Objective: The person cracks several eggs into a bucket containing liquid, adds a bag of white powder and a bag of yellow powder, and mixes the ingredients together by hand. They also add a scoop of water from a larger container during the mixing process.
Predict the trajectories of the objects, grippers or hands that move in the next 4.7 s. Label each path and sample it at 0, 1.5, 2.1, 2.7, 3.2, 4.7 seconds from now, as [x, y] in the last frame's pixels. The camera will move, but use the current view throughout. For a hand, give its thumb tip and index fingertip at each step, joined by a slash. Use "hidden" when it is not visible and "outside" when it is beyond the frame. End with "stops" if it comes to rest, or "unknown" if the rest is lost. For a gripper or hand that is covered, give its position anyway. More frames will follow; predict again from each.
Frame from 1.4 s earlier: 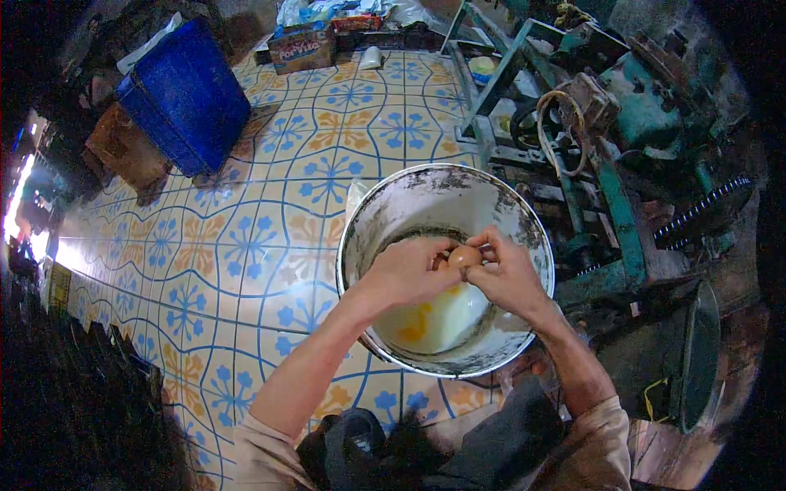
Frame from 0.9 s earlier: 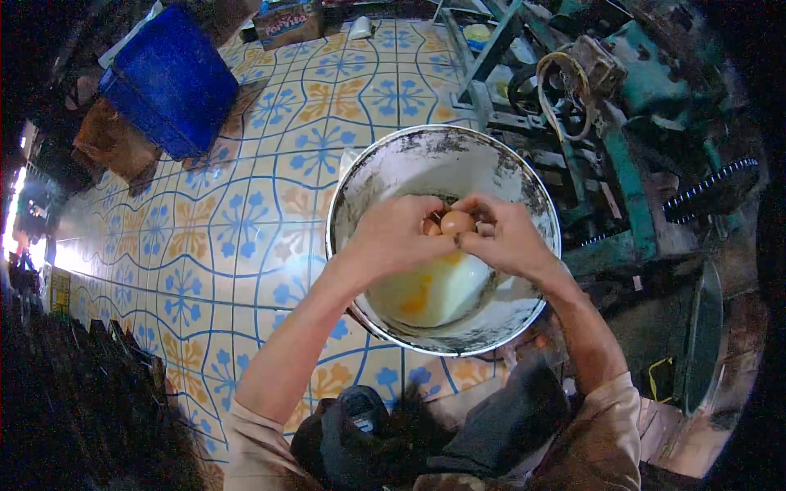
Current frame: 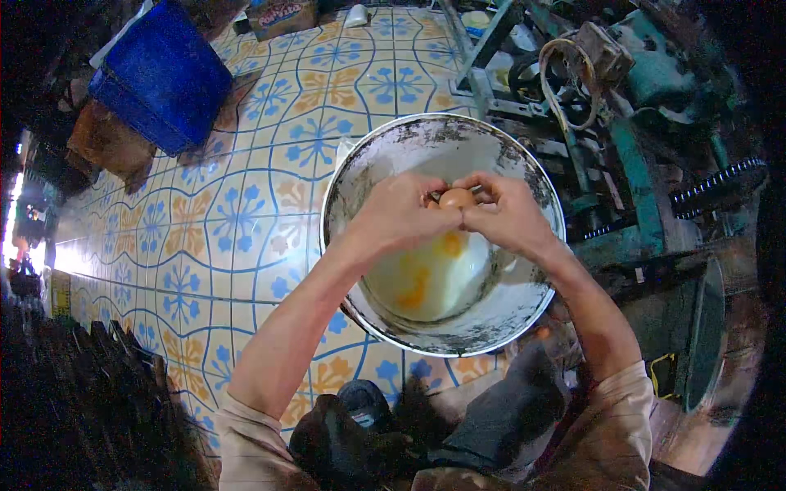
brown egg: [457, 200] [616, 289] hidden hidden hidden hidden
brown egg: [431, 204] [445, 235] [357, 240] [354, 277] [354, 236] [414, 180]
wooden spatula with dark handle: hidden hidden [550, 186] [542, 167] [537, 155] [420, 157]
left hand: [455, 212]/[442, 206] [489, 255]/[480, 211] [376, 257]/[378, 211] [360, 280]/[363, 248] [370, 259]/[365, 216] [437, 205]/[431, 174]
right hand: [462, 209]/[456, 190] [591, 306]/[609, 261] [593, 304]/[590, 306] [519, 161]/[525, 156] [540, 179]/[549, 166] [456, 214]/[463, 183]

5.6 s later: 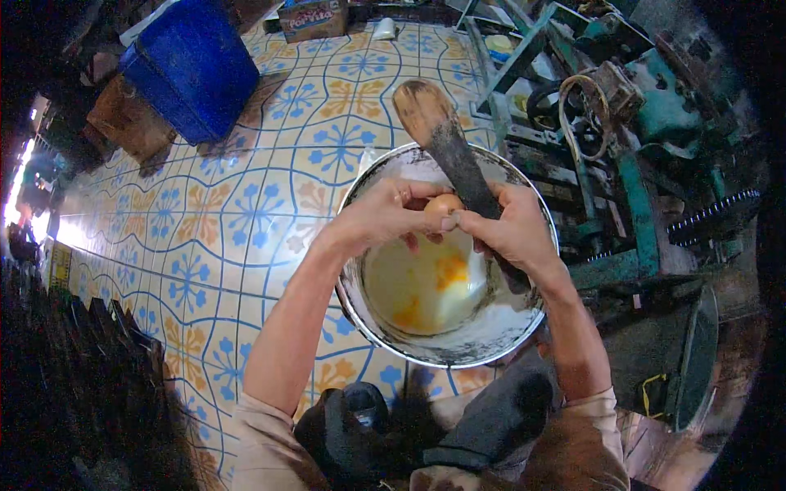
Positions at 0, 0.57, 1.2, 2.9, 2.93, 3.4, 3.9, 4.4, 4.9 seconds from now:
brown egg: [443, 209] [433, 204] [469, 204] hidden hidden hidden hidden hidden hidden
wooden spatula with dark handle: [459, 169] [443, 166] [475, 160] [572, 382] [566, 381] [558, 318] hidden hidden hidden
blue and yellow Nelayan salt bag: hidden hidden hidden [528, 320] [528, 320] [528, 320] [523, 322] [559, 331] [590, 382]
left hand: [451, 221]/[455, 207] [440, 215]/[449, 211] [430, 227]/[467, 186] [587, 320]/[582, 310] [585, 320]/[581, 309] [507, 319]/[504, 304] [480, 296]/[494, 290] [554, 341]/[558, 329] [586, 376]/[576, 354]
right hand: [454, 214]/[459, 206] [446, 212]/[447, 193] [482, 213]/[477, 189] [561, 399]/[559, 398] [556, 397]/[554, 397] [554, 339]/[569, 328] [571, 344]/[577, 335] [565, 327]/[575, 304] [596, 377]/[592, 373]

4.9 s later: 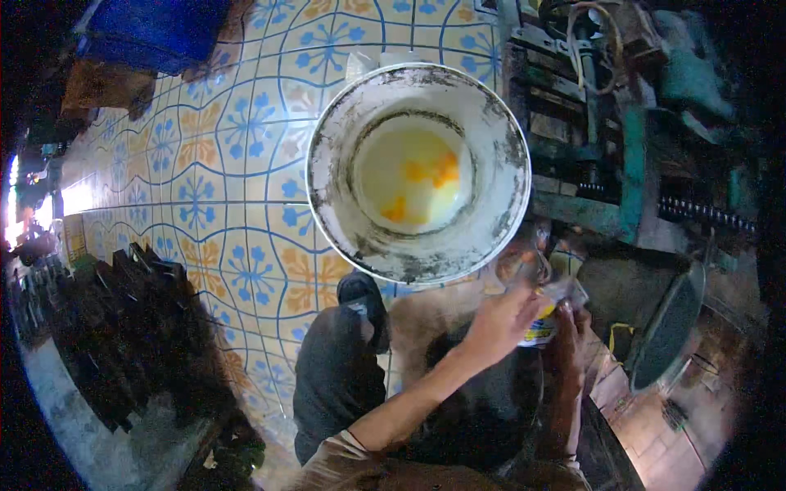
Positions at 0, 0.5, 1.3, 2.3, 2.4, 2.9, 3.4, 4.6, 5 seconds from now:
blue and yellow Nelayan salt bag: [545, 317] [444, 299] [430, 286] [439, 277] [445, 277] [439, 281] [448, 289] [442, 295] [440, 298]
left hand: [540, 311]/[536, 287] [447, 336]/[443, 316] [427, 315]/[428, 299] [436, 290]/[437, 289] [437, 290]/[439, 287] [432, 289]/[437, 288] [432, 289]/[441, 294] [431, 296]/[440, 298] [416, 285]/[433, 301]
right hand: [560, 309]/[558, 302] [480, 285]/[477, 264] [435, 313]/[440, 297] [466, 276]/[455, 273] [471, 271]/[456, 274] [469, 274]/[460, 275] [478, 269]/[465, 287] [478, 274]/[469, 306] [474, 278]/[470, 300]

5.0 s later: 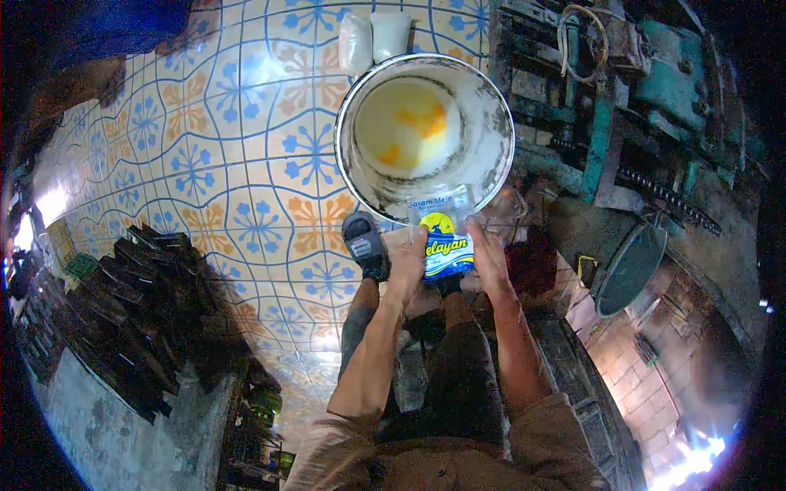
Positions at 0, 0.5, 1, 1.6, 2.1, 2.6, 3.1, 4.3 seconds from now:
stained white bucket: [424, 137] [424, 137] [424, 137] [424, 137] [424, 137] [389, 140] [399, 152] [479, 189]
blue and yellow Nelayan salt bag: [443, 233] [448, 232] [450, 230] [440, 229] [495, 250] [469, 165] [469, 165] hidden
left hand: [428, 226]/[440, 237] [448, 241]/[448, 235] [448, 238]/[447, 234] [432, 234]/[433, 225] [418, 244]/[409, 221] [347, 97]/[328, 79] [341, 111]/[305, 96] [417, 192]/[399, 181]
right hand: [471, 218]/[466, 234] [476, 217]/[470, 224] [481, 213]/[468, 218] [465, 223]/[458, 225] [509, 255]/[506, 249] [495, 168]/[493, 165] [518, 189]/[521, 184] [440, 157]/[442, 148]

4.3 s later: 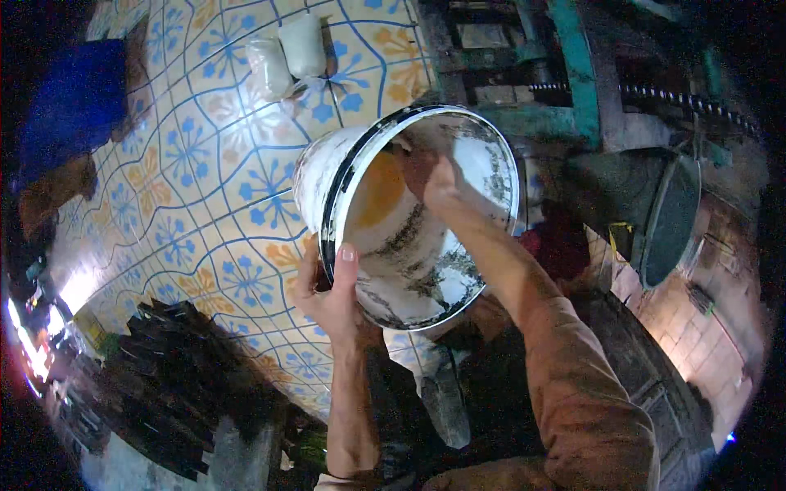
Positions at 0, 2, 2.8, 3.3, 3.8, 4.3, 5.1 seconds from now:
stained white bucket: [408, 216] [375, 230] [370, 238] [396, 231] [395, 237] [379, 249] [401, 243]
wooden spatula with dark handle: [398, 152] [340, 245] [349, 228] [387, 206] [379, 230] [379, 213] [394, 234]
left hand: [315, 262]/[299, 251] [280, 265]/[288, 256] [290, 276]/[293, 268] [310, 263]/[319, 256] [311, 268]/[317, 264] [308, 275]/[309, 271] [345, 269]/[332, 260]
right hand: [376, 181]/[376, 168] [372, 254]/[370, 243] [376, 244]/[376, 238] [405, 215]/[407, 212] [410, 217]/[413, 219] [400, 231]/[404, 232] [430, 227]/[435, 223]

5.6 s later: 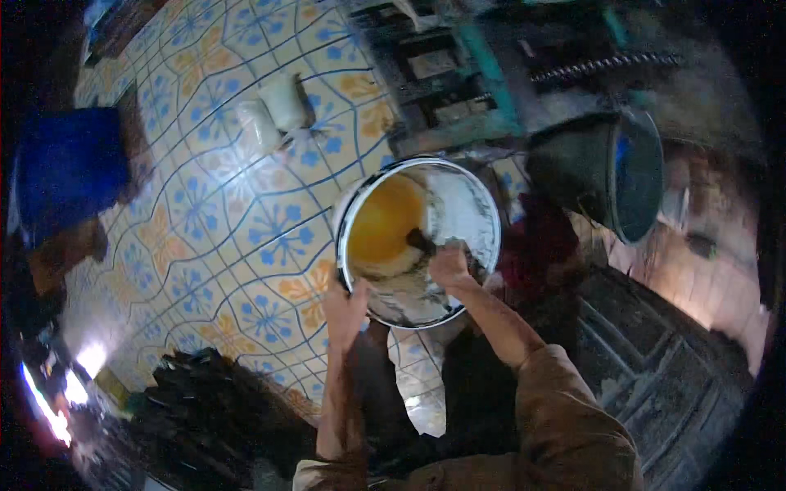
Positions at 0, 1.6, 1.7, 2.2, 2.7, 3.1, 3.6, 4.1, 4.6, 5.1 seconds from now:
stained white bucket: [416, 241] [472, 245] [467, 247] [487, 237] [519, 229] [523, 230] [516, 230] [517, 227] [506, 233] [510, 235]
wooden spatula with dark handle: [421, 242] [535, 201] stops
blue plastic water scoop: [621, 150] [612, 148] [610, 150] [622, 166] [674, 188] [681, 213] [660, 216] [620, 235] [649, 164] [614, 166]
left hand: [363, 279]/[349, 266] [443, 279]/[429, 274] [437, 277]/[422, 274] [458, 265]/[432, 254] [492, 262]/[467, 229] [491, 270]/[460, 230] [476, 267]/[452, 230] [495, 266]/[465, 227] [472, 274]/[451, 234] [485, 269]/[450, 232]
right hand: [438, 262]/[446, 260] [592, 174]/[598, 168] [590, 176]/[595, 171] [599, 186]/[599, 195] [639, 213]/[635, 221] [633, 246]/[631, 240] [607, 259]/[614, 258] [582, 279]/[586, 269] [614, 195]/[620, 190] [590, 190]/[588, 197]

